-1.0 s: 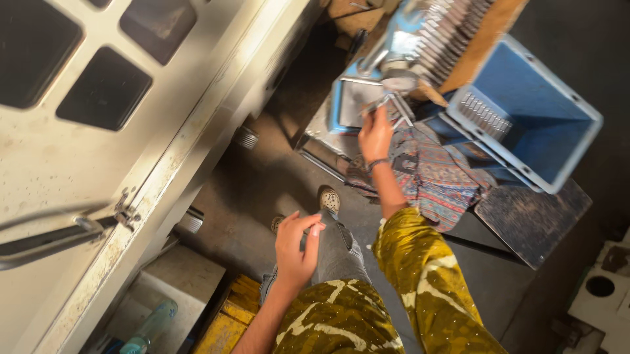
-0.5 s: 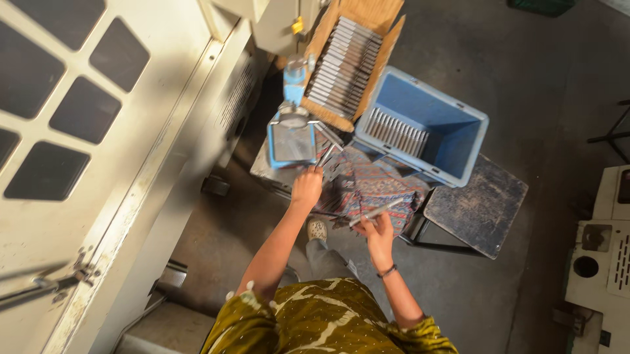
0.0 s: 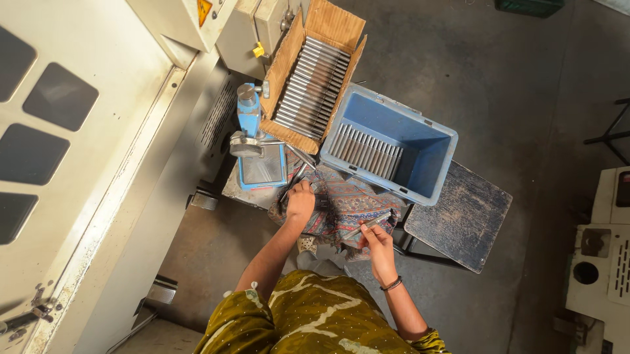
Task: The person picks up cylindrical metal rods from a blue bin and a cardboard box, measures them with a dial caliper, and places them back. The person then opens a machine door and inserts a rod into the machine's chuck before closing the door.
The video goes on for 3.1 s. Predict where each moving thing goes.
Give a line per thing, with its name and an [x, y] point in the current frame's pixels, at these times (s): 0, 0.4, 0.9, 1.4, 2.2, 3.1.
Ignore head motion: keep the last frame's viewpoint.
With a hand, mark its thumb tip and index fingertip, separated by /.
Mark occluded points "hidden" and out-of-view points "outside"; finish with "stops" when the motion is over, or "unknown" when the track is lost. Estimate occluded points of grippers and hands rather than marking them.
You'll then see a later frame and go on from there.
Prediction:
cylindrical steel rod: [368, 224] [366, 215] [320, 213] [316, 234] [311, 240] [370, 220]
small metal measuring gauge: hidden hidden [311, 228] [314, 238] [312, 244] hidden
left hand: [309, 189]/[305, 183] [305, 181]/[304, 177] [305, 213]/[319, 211] [306, 226]/[318, 222] [303, 232]/[315, 226] [322, 206]/[323, 188]
right hand: [363, 221]/[359, 231] [371, 210]/[364, 210] [342, 218]/[332, 210] [328, 234]/[328, 242] [325, 242]/[313, 241] [364, 228]/[366, 238]

